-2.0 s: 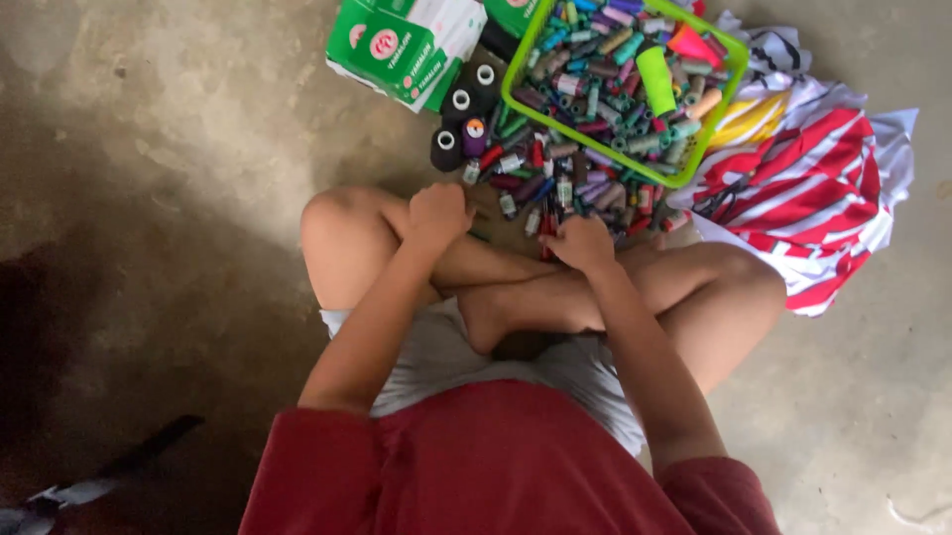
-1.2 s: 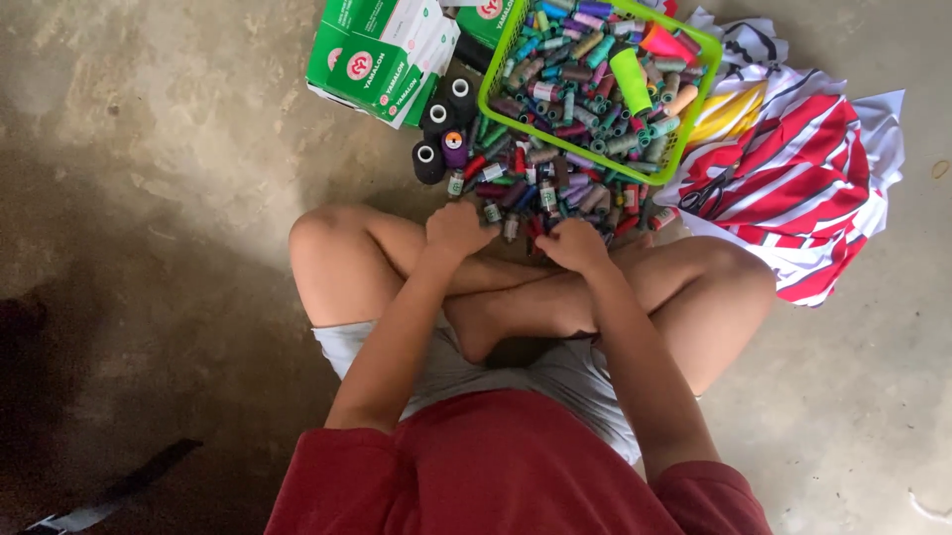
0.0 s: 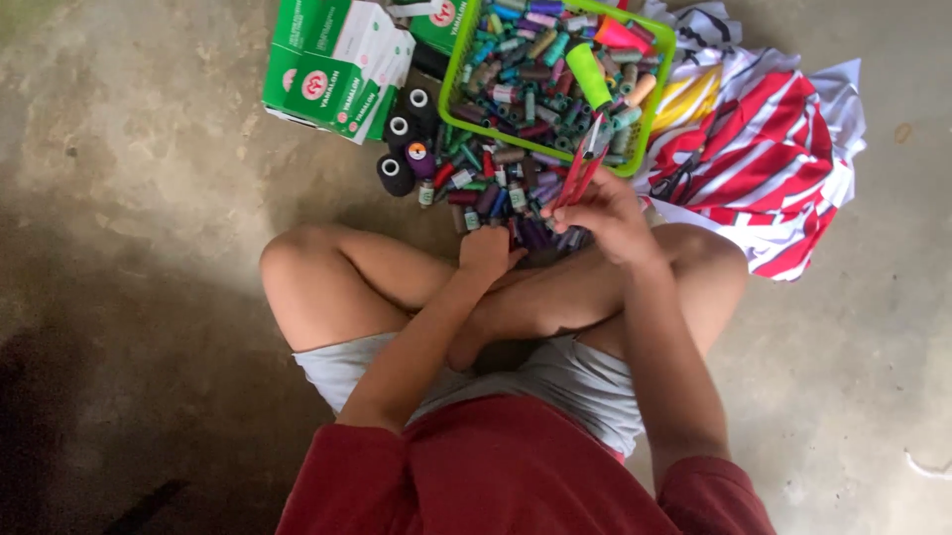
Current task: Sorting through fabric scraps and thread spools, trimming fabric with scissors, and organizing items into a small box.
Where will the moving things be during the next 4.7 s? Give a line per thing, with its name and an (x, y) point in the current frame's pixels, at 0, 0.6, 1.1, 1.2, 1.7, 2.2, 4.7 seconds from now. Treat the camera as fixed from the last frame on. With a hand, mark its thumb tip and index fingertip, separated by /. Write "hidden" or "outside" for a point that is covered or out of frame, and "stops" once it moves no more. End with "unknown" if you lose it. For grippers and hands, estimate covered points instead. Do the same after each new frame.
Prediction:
red thread snips: (583, 163) (587, 168) (505, 178) (494, 170) (478, 180) stops
small green and white cardboard box: (330, 67) (330, 67) (332, 71) (330, 63) (333, 54) (530, 183) (504, 227)
left hand: (520, 246)/(500, 255) (519, 225)/(512, 225) (350, 110)/(275, 85) (362, 113)/(287, 78) (332, 101)/(294, 95) (487, 257)/(456, 186) outside
right hand: (553, 216)/(564, 192) (572, 202)/(585, 188) (505, 203)/(515, 190) (492, 196)/(503, 185) (489, 209)/(491, 184) (535, 218)/(547, 160) (526, 235)/(510, 221)

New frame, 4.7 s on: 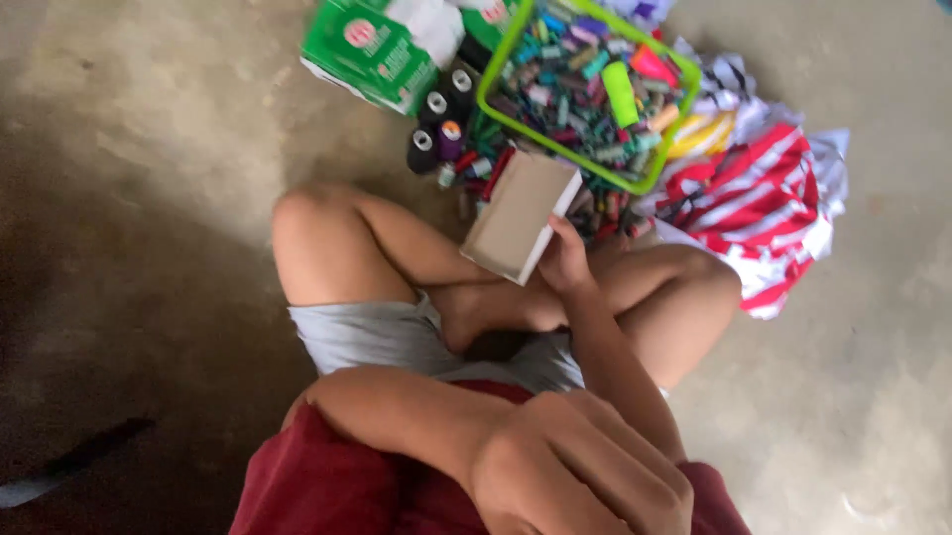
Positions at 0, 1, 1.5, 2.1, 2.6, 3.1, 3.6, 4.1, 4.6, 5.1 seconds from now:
small green and white cardboard box: (522, 215) (542, 198) (523, 220) (515, 294) (515, 291) (515, 283) (516, 269) (519, 254) (520, 262) (511, 254)
lavender thread spool: hidden hidden hidden hidden hidden hidden hidden (608, 197) (479, 239) (459, 236)
left hand: outside (536, 383)/(536, 379) (469, 227)/(460, 195) (467, 278)/(478, 260) (464, 277)/(478, 260) (466, 265)/(470, 241) (463, 261)/(465, 235) (470, 255)/(464, 224) (463, 240)/(465, 227) (453, 232)/(457, 226)
right hand: (551, 220)/(536, 206) (569, 223)/(565, 194) (571, 267)/(610, 223) (634, 275)/(643, 259) (621, 245)/(616, 224) (576, 196)/(571, 184) (568, 193)/(574, 176) (616, 209)/(609, 180) (473, 252)/(486, 246) (562, 221)/(561, 207)

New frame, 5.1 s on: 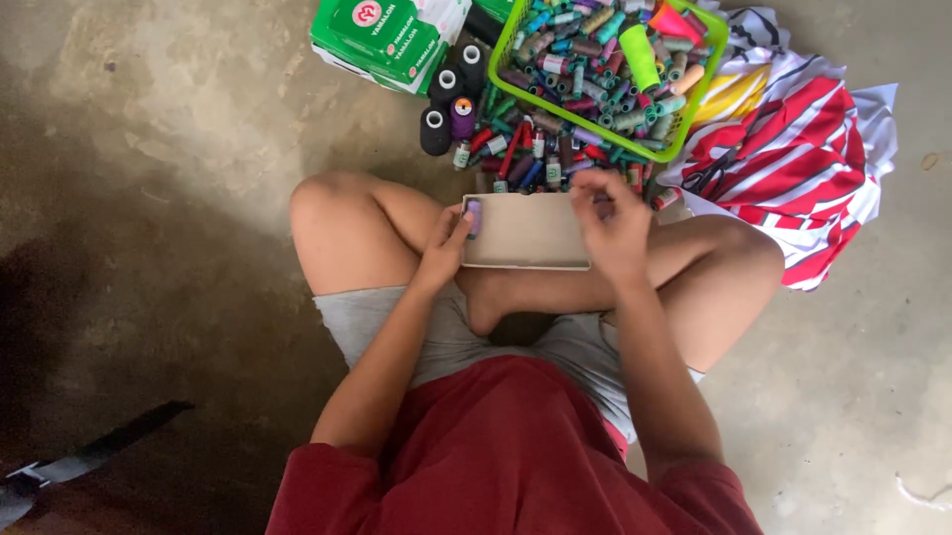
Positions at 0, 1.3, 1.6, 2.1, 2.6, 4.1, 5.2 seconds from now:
small green and white cardboard box: (527, 232) (507, 212) (507, 209) (505, 204) (527, 250) (532, 210) (534, 213)
lavender thread spool: (473, 217) (450, 207) (449, 203) (447, 199) (481, 223) (542, 232) (542, 232)
left hand: (466, 213)/(470, 207) (459, 207)/(454, 194) (454, 209)/(453, 196) (457, 203)/(452, 192) (488, 232)/(482, 214) (482, 182)/(481, 165) (447, 133)/(422, 112)
right hand: (575, 191)/(573, 177) (605, 228)/(637, 198) (604, 224)/(629, 202) (616, 208)/(633, 191) (602, 169)/(608, 159) (618, 151)/(618, 145) (558, 156)/(557, 148)

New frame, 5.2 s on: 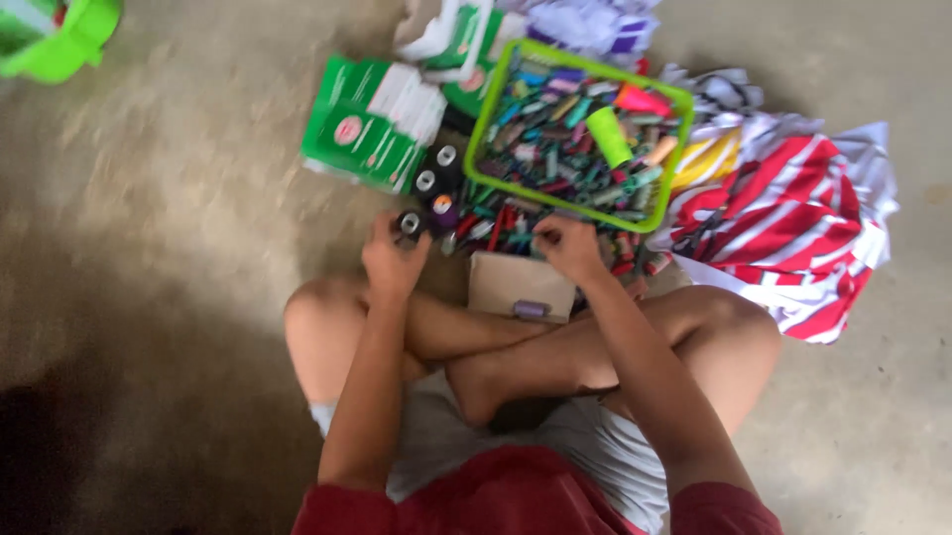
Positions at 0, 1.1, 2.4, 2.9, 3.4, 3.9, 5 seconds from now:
small magenta thread spool: hidden hidden (625, 168) (652, 156) (696, 135) (693, 137) hidden
neon pink-orange thread cone: (644, 101) (644, 101) (644, 101) (644, 101) (644, 98) (641, 99) (587, 154)
left hand: (424, 232)/(399, 216) (428, 218)/(407, 204) (627, 176)/(615, 188) (643, 153)/(661, 140) (621, 100)/(641, 71) (621, 104)/(629, 79) (607, 166)/(602, 149)
right hand: (537, 237)/(535, 230) (543, 223)/(540, 230) (714, 174)/(711, 168) (689, 161)/(679, 149) (720, 147)/(713, 144) (724, 144)/(706, 150) (646, 172)/(650, 167)

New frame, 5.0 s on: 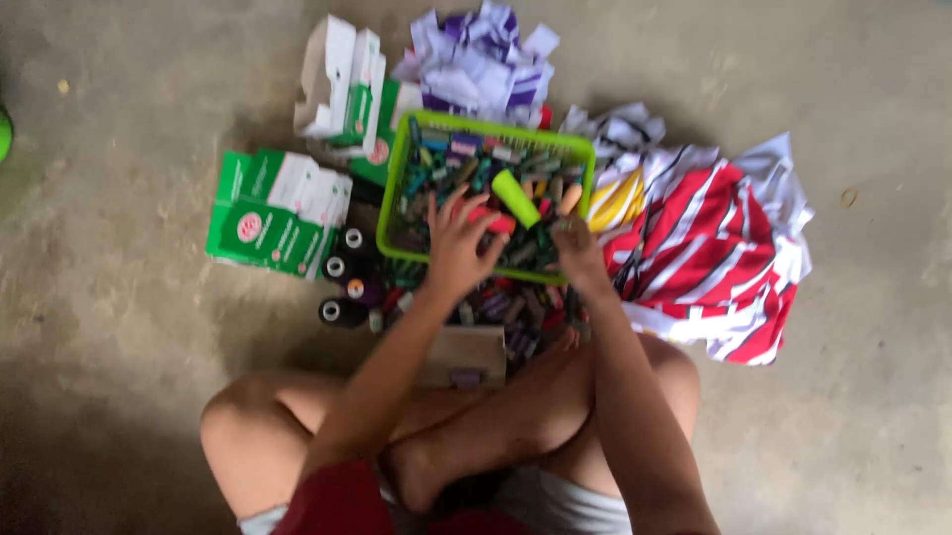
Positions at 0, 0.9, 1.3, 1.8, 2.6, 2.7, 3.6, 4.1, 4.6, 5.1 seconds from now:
small green and white cardboard box: (461, 357) (461, 357) (461, 357) (461, 357) (461, 357) (458, 356) (474, 320) (462, 338) (470, 350) (483, 373)
lavender thread spool: (467, 377) (467, 377) (467, 377) (467, 377) (467, 377) (467, 377) (478, 359) (496, 350) (482, 390) (440, 370)
left hand: (508, 235)/(500, 220) (532, 242)/(531, 240) (532, 238)/(532, 237) (536, 245)/(533, 241) (426, 340)/(427, 327) (406, 357)/(401, 339) (404, 363)/(397, 340) (379, 378)/(394, 347) (403, 389)/(407, 362) (437, 420)/(436, 402)
right hand: (555, 229)/(562, 219) (567, 114)/(559, 111) (559, 130)/(550, 124) (543, 168)/(540, 164) (538, 275)/(535, 276) (526, 284)/(526, 285) (525, 323)/(532, 310) (521, 345)/(525, 330) (474, 411)/(484, 391) (439, 373)/(444, 355)

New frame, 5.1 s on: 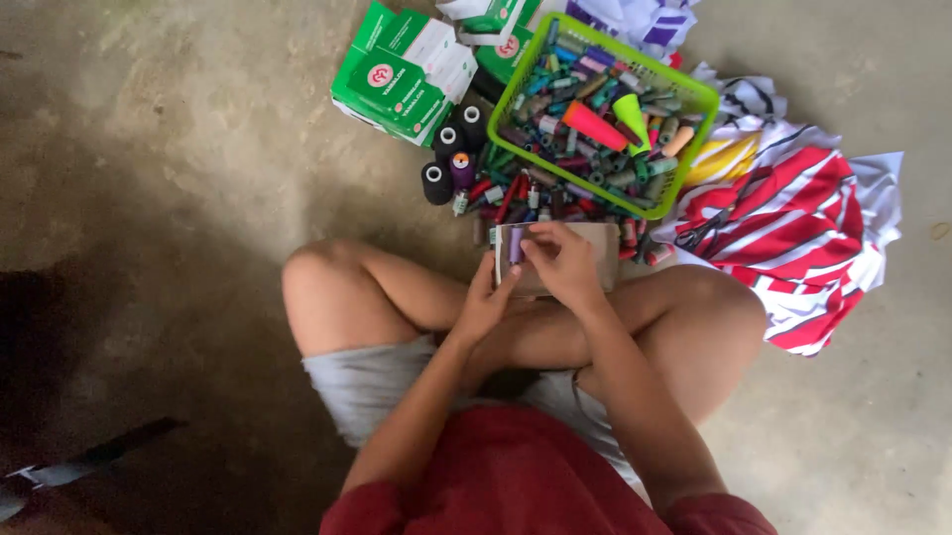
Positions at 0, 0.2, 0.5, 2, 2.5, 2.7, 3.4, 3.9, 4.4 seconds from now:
small green and white cardboard box: (555, 259) (548, 254) (530, 240) (593, 159) (601, 149) (601, 148) (592, 143) (611, 135) (624, 131)
lavender thread spool: (516, 245) (493, 236) (478, 210) (609, 218) (609, 205) (609, 206) (604, 202) (616, 197) (623, 193)
left hand: (523, 265)/(521, 255) (523, 257)/(516, 248) (478, 223)/(481, 213) (506, 237)/(489, 236) (531, 177)/(503, 157) (511, 205)/(500, 204) (545, 257)/(523, 244) (536, 239)/(519, 241) (524, 250)/(519, 256)
right hand: (523, 239)/(530, 227) (508, 239)/(506, 231) (552, 218)/(576, 193) (639, 197)/(642, 191) (643, 186)/(647, 182) (644, 186)/(647, 180) (646, 186)/(647, 179) (658, 179)/(660, 169) (665, 177)/(666, 166)

